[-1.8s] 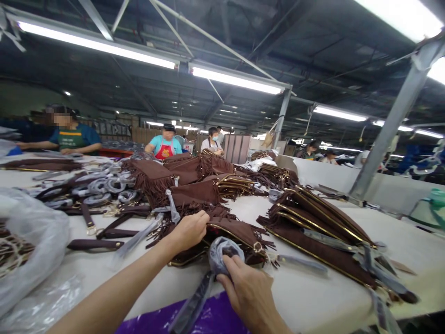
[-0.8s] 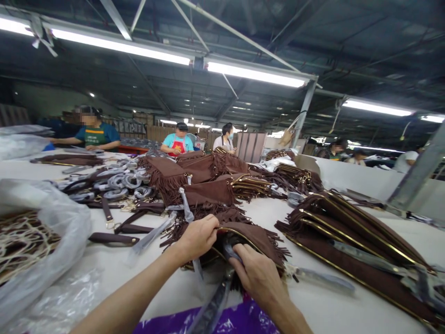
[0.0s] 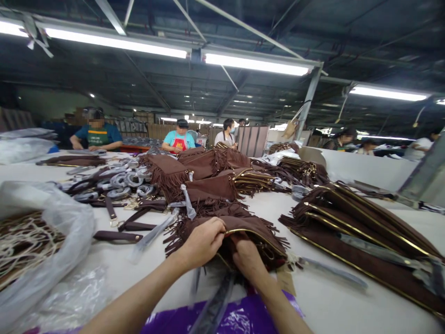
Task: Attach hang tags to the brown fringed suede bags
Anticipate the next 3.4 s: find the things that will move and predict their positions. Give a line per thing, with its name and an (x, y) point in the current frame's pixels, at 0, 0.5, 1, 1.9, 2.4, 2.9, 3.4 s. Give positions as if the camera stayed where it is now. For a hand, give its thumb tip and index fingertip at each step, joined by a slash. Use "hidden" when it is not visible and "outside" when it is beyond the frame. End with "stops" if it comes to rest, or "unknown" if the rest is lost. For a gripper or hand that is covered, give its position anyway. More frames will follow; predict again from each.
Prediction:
brown fringed suede bag: (240, 239) (234, 246) (231, 251) (231, 238) (346, 157) (335, 191) (356, 198)
left hand: (220, 234)/(224, 237) (187, 277)/(196, 281) (195, 270)/(193, 278) (195, 255)/(194, 263) unknown
right hand: (237, 246)/(226, 238) (193, 296)/(195, 293) (212, 274)/(199, 266) (245, 246)/(239, 236) (387, 157)/(383, 159) (365, 203)/(358, 201) (266, 240)/(261, 231)

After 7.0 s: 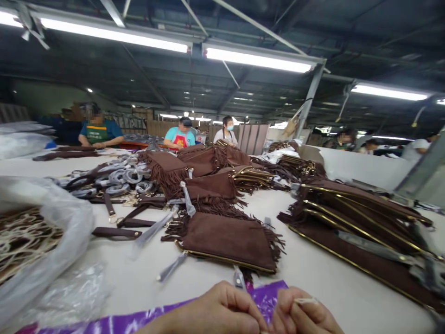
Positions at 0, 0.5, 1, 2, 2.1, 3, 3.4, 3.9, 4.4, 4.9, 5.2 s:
brown fringed suede bag: (228, 240) (224, 236) (229, 238) (234, 230) (234, 232) (233, 235) stops
left hand: outside (254, 271)/(257, 273) (191, 246)/(193, 249) (202, 208)/(199, 215) unknown

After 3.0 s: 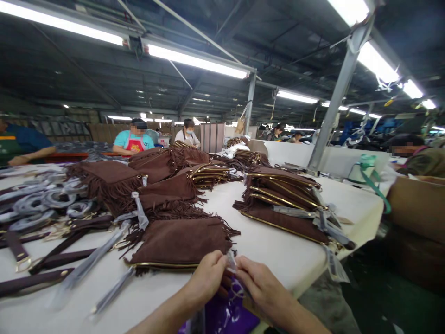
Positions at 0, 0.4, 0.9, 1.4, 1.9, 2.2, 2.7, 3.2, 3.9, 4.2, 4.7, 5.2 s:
brown hang tag with string: hidden hidden (211, 317) hidden hidden hidden hidden hidden (246, 291) (242, 287) (236, 283) (241, 277)
left hand: (232, 258)/(230, 269) (225, 255)/(215, 259) (214, 268)/(213, 258) (215, 259)/(212, 262) (214, 267)/(211, 260) (213, 267)/(211, 260) (214, 270)/(214, 264) (209, 261)/(214, 269) (211, 238)/(209, 246) (214, 236)/(213, 244) (217, 254)/(219, 263) (214, 254)/(214, 257)
right hand: (234, 268)/(237, 280) (221, 284)/(218, 294) (227, 283)/(233, 297) (227, 257)/(224, 267) (228, 259)/(224, 268) (227, 261)/(224, 269) (223, 262)/(218, 271) (222, 264)/(217, 272) (221, 255)/(216, 259) (219, 252)/(217, 260) (220, 250)/(220, 259) (221, 249)/(224, 255)

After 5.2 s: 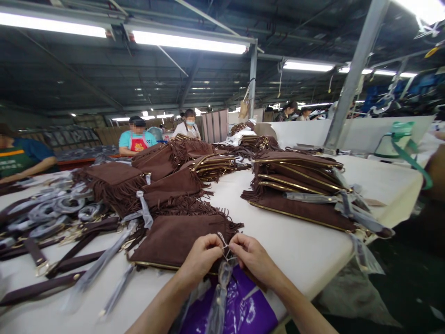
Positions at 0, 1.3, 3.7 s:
brown hang tag with string: (252, 276) (230, 245) hidden
left hand: (220, 253)/(220, 255) (218, 238)/(211, 242) outside
right hand: (228, 246)/(231, 252) (232, 247)/(235, 254) outside

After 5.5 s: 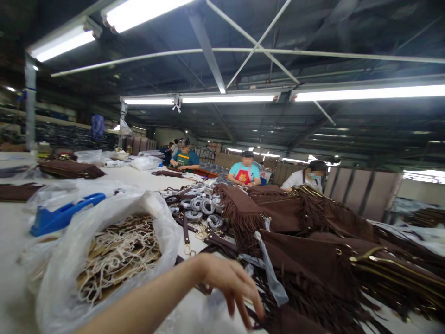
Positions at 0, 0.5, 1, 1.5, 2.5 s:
brown fringed suede bag: (306, 323) (306, 323) (306, 323) outside outside
coiled strap in plastic wrap: hidden (215, 219) (242, 262) (242, 294) (242, 294)
left hand: (255, 306)/(254, 315) (221, 227)/(218, 222) (247, 267)/(242, 249) outside outside

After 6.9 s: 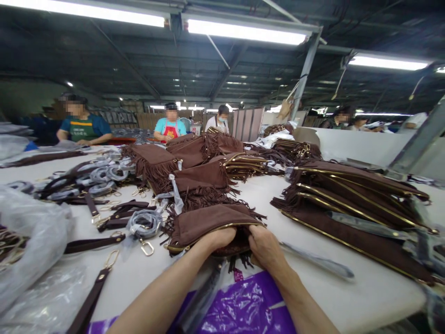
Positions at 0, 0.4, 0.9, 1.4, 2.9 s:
brown fringed suede bag: (216, 227) (217, 233) (218, 235) (216, 229) (206, 231)
coiled strap in plastic wrap: (143, 225) (143, 225) (144, 227) (183, 198) (231, 214)
left hand: (235, 230)/(241, 232) (230, 262)/(230, 266) (122, 235)/(131, 240) (181, 214)/(194, 204) (238, 219)/(240, 225)
right hand: (250, 232)/(242, 230) (241, 238)/(236, 240) (239, 238)/(234, 238) (240, 236)/(238, 244) (243, 224)/(245, 239)

